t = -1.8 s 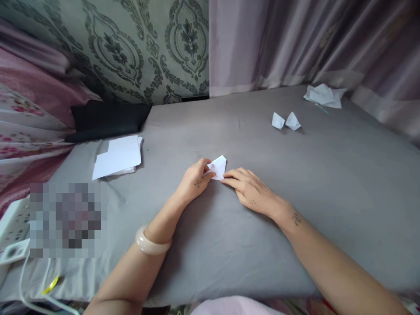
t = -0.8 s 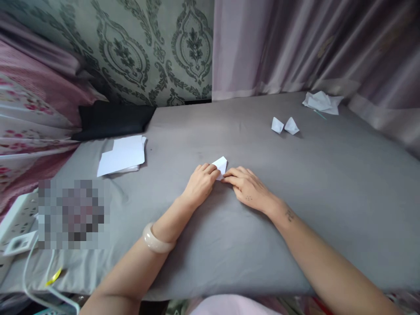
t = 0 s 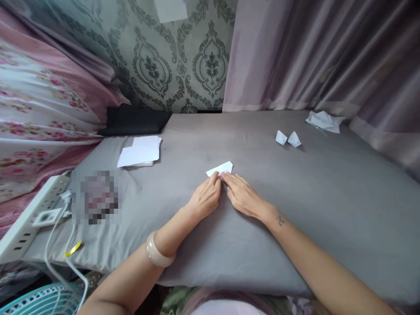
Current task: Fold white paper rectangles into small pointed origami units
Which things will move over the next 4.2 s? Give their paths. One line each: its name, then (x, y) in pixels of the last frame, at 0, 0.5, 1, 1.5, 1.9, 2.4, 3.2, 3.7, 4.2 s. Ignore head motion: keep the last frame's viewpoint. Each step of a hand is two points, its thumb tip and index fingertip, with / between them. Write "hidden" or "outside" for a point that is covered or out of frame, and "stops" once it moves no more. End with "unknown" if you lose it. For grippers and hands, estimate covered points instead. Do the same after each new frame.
white folded paper: (221, 170) (221, 171) (220, 170) (220, 170) (220, 170) (226, 173) (229, 174) stops
left hand: (216, 189)/(226, 180) (215, 192)/(221, 181) (201, 180)/(205, 179) (206, 174)/(206, 172) (212, 175)/(210, 172) (218, 175)/(218, 168) (224, 177)/(222, 169) (223, 175)/(224, 166) (224, 174)/(225, 172)
right hand: (229, 190)/(220, 176) (226, 192)/(219, 178) (224, 188)/(218, 180) (226, 186)/(218, 180) (222, 178)/(218, 177) (228, 178)/(231, 159) (232, 179)/(233, 167) (232, 179)/(232, 170) (233, 174)/(234, 173)

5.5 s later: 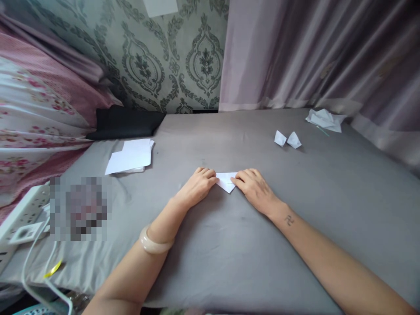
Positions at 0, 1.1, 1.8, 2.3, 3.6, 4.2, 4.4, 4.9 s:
left hand: (217, 182)/(219, 183) (221, 191)/(219, 189) (212, 177)/(215, 178) (214, 177)/(216, 180) (212, 186)/(214, 189) (212, 191)/(216, 189) (213, 191)/(215, 189) (220, 180)/(217, 176)
right hand: (237, 184)/(231, 182) (236, 189)/(231, 178) (235, 177)/(233, 178) (232, 177)/(228, 176) (234, 186)/(224, 183) (235, 188)/(232, 181) (240, 186)/(239, 185) (236, 178)/(233, 171)

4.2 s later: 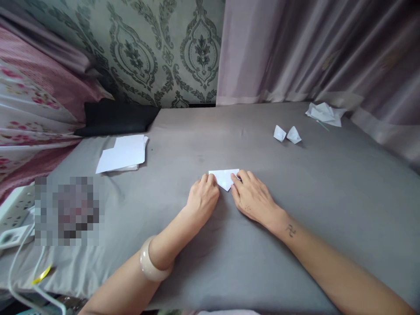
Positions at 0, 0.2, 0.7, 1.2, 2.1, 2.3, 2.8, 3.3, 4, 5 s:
white folded paper: (224, 178) (225, 178) (226, 179) (226, 180) (230, 171) (229, 171) stops
left hand: (210, 189)/(214, 187) (211, 189)/(213, 187) (218, 178)/(215, 173) (222, 184)/(223, 170) (221, 176)/(224, 175) (222, 178)/(222, 179) (216, 177)/(216, 180) (214, 173)/(212, 175) (216, 172)/(210, 180) (215, 173)/(210, 179)
right hand: (233, 186)/(230, 178) (239, 183)/(238, 182) (235, 175)/(232, 168) (236, 180)/(228, 167) (242, 174)/(231, 175) (239, 176)/(231, 178) (239, 179)/(237, 181) (240, 173)/(240, 179) (239, 174)/(247, 182) unknown

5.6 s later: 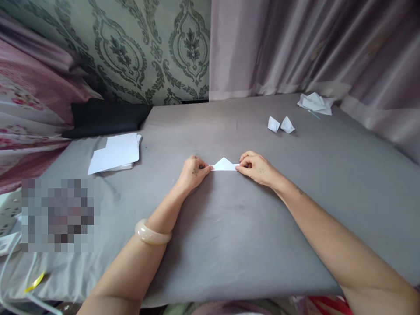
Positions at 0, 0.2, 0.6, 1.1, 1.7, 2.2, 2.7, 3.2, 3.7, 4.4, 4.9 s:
white folded paper: (224, 165) (224, 166) (224, 165) (224, 163) (223, 165) (223, 166) (223, 159) (215, 170) (231, 172) (241, 168) (250, 163)
left hand: (211, 167)/(208, 172) (210, 166)/(208, 171) (210, 167)/(213, 160) (221, 177)/(223, 175) (212, 180)/(216, 178) (204, 176)/(208, 179) (205, 169)/(206, 159) (211, 165)/(210, 166) (227, 178)/(221, 174) (239, 168)/(240, 166) (248, 165)/(255, 160)
right hand: (236, 168)/(241, 172) (236, 168)/(240, 172) (237, 168)/(242, 170) (233, 174)/(223, 173) (227, 179)/(226, 169) (232, 175)/(234, 175) (235, 164)/(232, 167) (230, 172)/(224, 182) (240, 165)/(237, 167) (253, 170)/(250, 167) (255, 167)/(246, 162)

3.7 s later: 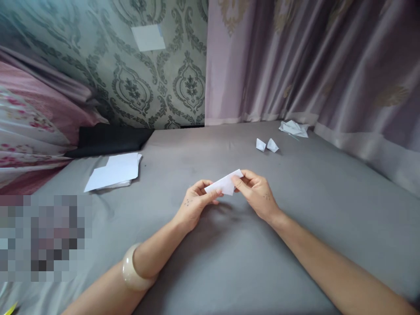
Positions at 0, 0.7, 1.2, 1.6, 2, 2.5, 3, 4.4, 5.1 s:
white folded paper: (224, 184) (232, 178) (239, 174) (235, 175) (236, 176) (235, 176) (236, 176) (238, 189) (237, 193)
left hand: (220, 189)/(216, 187) (230, 178)/(232, 177) (238, 176)/(244, 172) (232, 173)/(240, 174) (233, 174)/(242, 174) (238, 180)/(239, 174) (238, 180)/(241, 175) (232, 170)/(233, 170) (233, 173)/(233, 177)
right hand: (232, 177)/(230, 180) (242, 179)/(240, 177) (244, 177)/(236, 173) (240, 178)/(233, 174) (238, 176)/(237, 174) (237, 177)/(233, 174) (237, 176)/(233, 177) (240, 170)/(233, 174) (235, 175)/(234, 174)

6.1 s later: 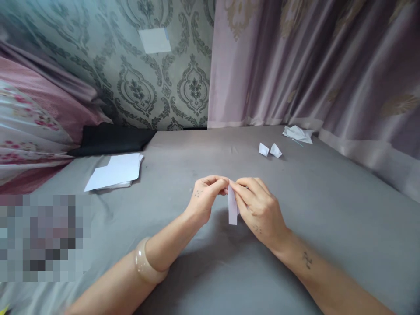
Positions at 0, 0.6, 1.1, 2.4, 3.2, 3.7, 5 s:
white folded paper: (233, 204) (233, 203) (235, 204) (248, 200) (234, 180) (233, 183) (238, 190)
left hand: (228, 184)/(230, 186) (231, 180)/(228, 185) (235, 181)/(232, 186) (231, 191)/(243, 190) (231, 181)/(229, 176) (228, 177)/(231, 177) (235, 183)/(238, 184)
right hand: (240, 191)/(227, 185) (243, 186)/(232, 186) (233, 184)/(228, 188) (237, 188)/(241, 191) (234, 186)/(234, 188) (242, 180)/(238, 180) (242, 183)/(239, 185)

